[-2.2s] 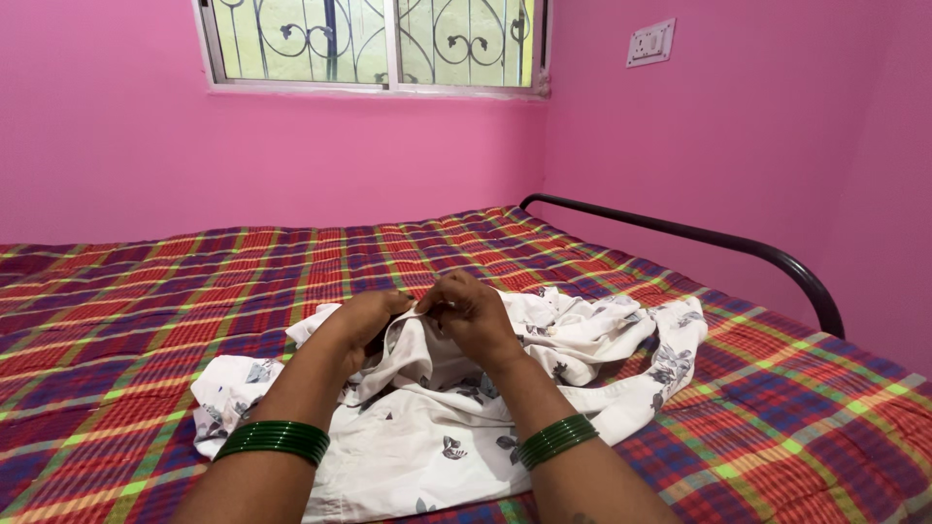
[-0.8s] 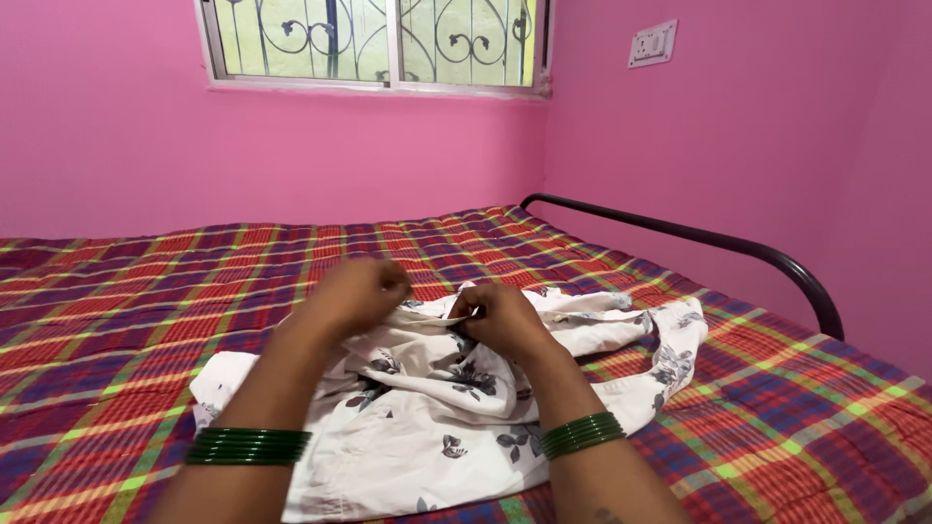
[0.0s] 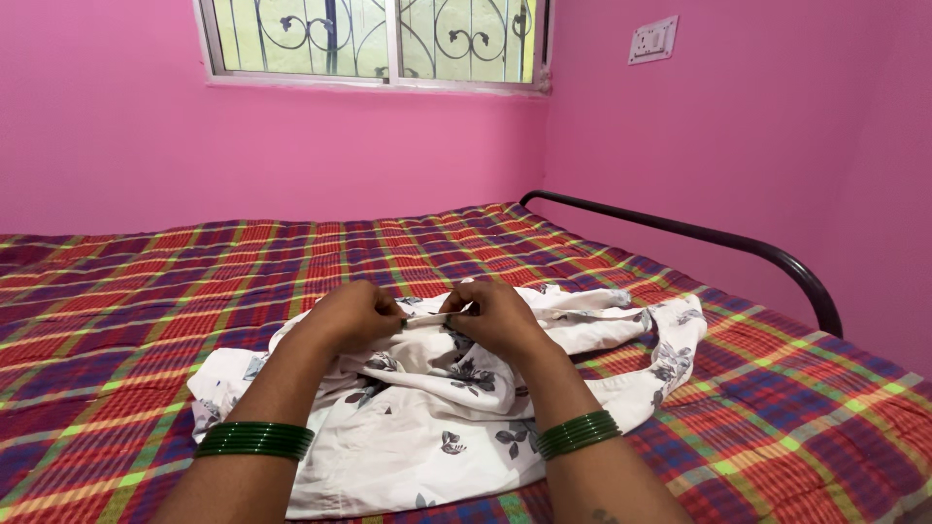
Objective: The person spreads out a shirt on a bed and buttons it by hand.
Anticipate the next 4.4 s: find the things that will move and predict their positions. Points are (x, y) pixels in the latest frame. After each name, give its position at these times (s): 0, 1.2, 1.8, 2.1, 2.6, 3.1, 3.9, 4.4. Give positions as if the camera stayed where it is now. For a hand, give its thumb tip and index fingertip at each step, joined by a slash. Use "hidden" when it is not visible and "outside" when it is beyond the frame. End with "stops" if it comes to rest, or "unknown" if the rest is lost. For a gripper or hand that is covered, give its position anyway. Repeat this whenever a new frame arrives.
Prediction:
left hand: (396, 327)/(394, 320) (404, 317)/(407, 315) (403, 312)/(401, 315) (405, 310)/(399, 320) (408, 311)/(402, 319) (412, 319)/(412, 313) stops
right hand: (450, 324)/(447, 315) (428, 335)/(425, 318) (427, 316)/(425, 303) (426, 310)/(428, 300) (425, 310)/(430, 302) (428, 315)/(433, 297) (430, 318)/(432, 314) (430, 325)/(430, 320)

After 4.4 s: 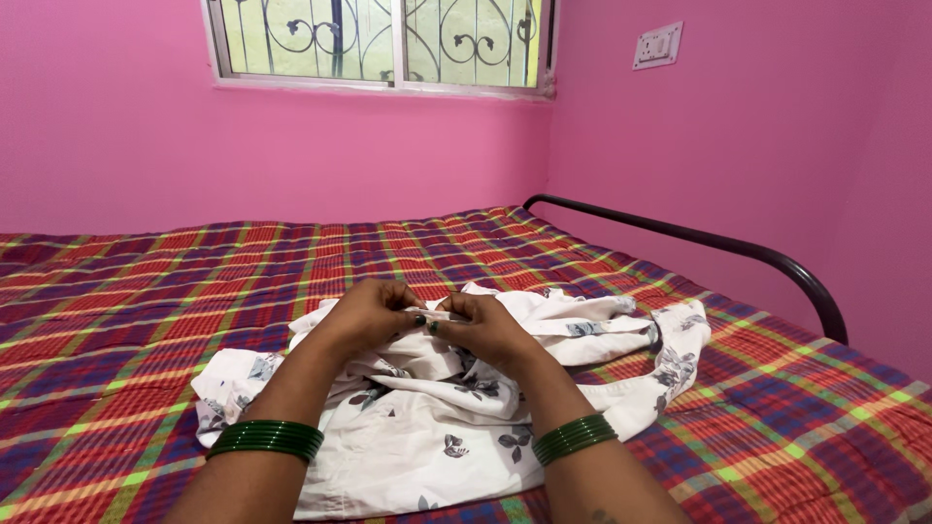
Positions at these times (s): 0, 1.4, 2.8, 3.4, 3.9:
left hand: (421, 321)/(418, 317) (417, 320)/(410, 317) (418, 313)/(409, 310) (406, 308)/(404, 315) (406, 305)/(408, 313)

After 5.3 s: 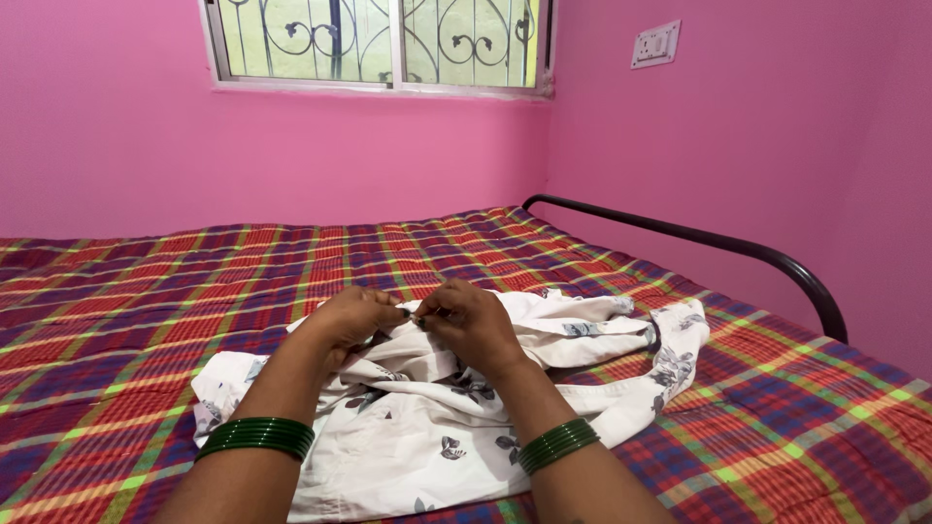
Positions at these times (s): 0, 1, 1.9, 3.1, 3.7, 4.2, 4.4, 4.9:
left hand: (404, 316)/(403, 320) (414, 330)/(416, 322) (416, 319)/(407, 314) (415, 309)/(411, 318) (356, 290)/(350, 294) (350, 327)/(328, 332) (385, 309)/(371, 305) (397, 337)/(390, 329)
right hand: (423, 324)/(422, 313) (426, 326)/(427, 320) (430, 323)/(436, 322) (429, 319)/(430, 311) (443, 329)/(444, 316) (437, 365)/(427, 351) (441, 380)/(430, 373) (456, 357)/(445, 345)

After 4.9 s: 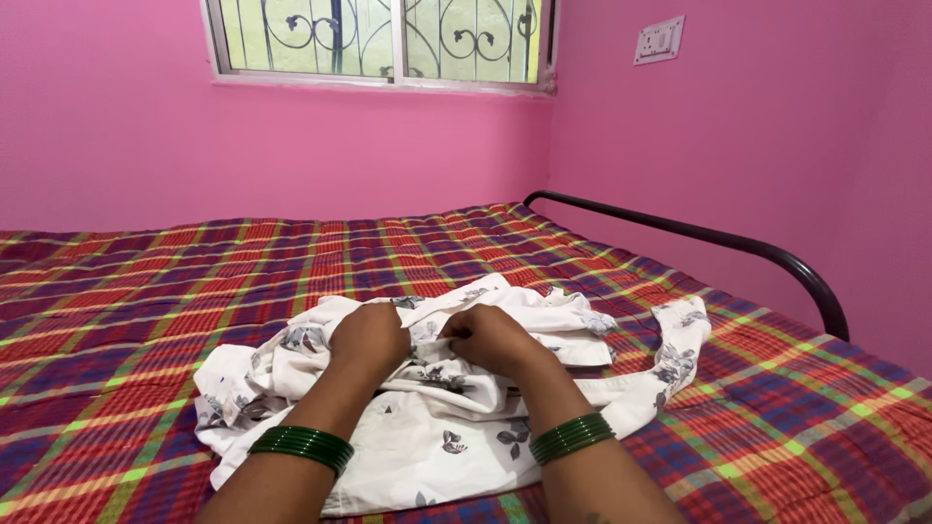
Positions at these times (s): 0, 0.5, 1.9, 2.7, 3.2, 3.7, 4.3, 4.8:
left hand: (397, 333)/(390, 326) (397, 304)/(394, 310) (407, 313)/(404, 316) (410, 315)/(408, 312) (410, 319)/(412, 317) (411, 320)/(405, 322) (414, 325)/(409, 323) (419, 331)/(416, 324)
right hand: (456, 353)/(444, 341) (445, 320)/(440, 321) (429, 334)/(420, 327) (428, 320)/(427, 307) (431, 319)/(428, 309) (428, 318)/(430, 309) (430, 325)/(427, 296) (429, 338)/(420, 303)

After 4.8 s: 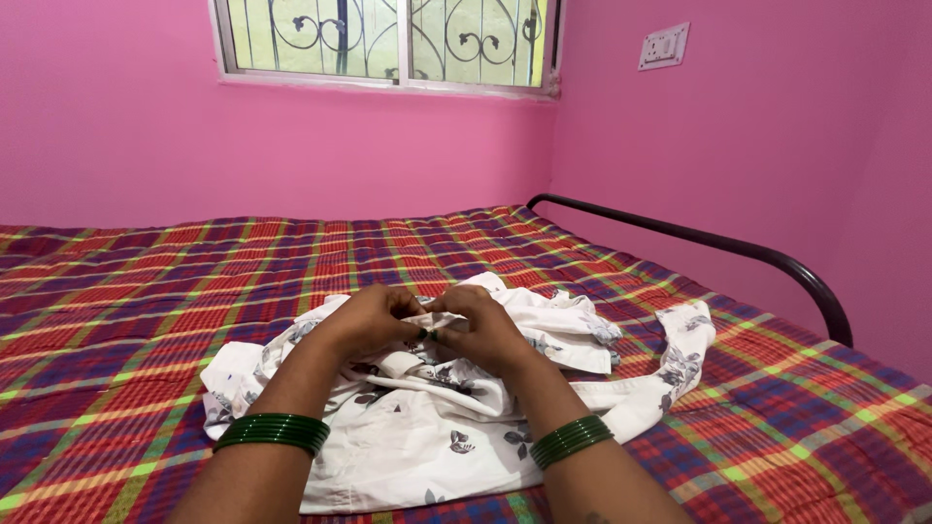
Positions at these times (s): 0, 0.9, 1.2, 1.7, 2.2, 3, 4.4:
left hand: (423, 332)/(421, 325) (426, 329)/(418, 331) (425, 326)/(418, 324) (422, 322)/(418, 316) (424, 295)/(421, 299) (424, 299)/(418, 302) (423, 332)/(413, 337)
right hand: (434, 339)/(425, 304) (430, 332)/(430, 328) (432, 330)/(434, 323) (430, 325)/(433, 324) (441, 300)/(452, 285) (440, 308)/(444, 298) (438, 333)/(437, 325)

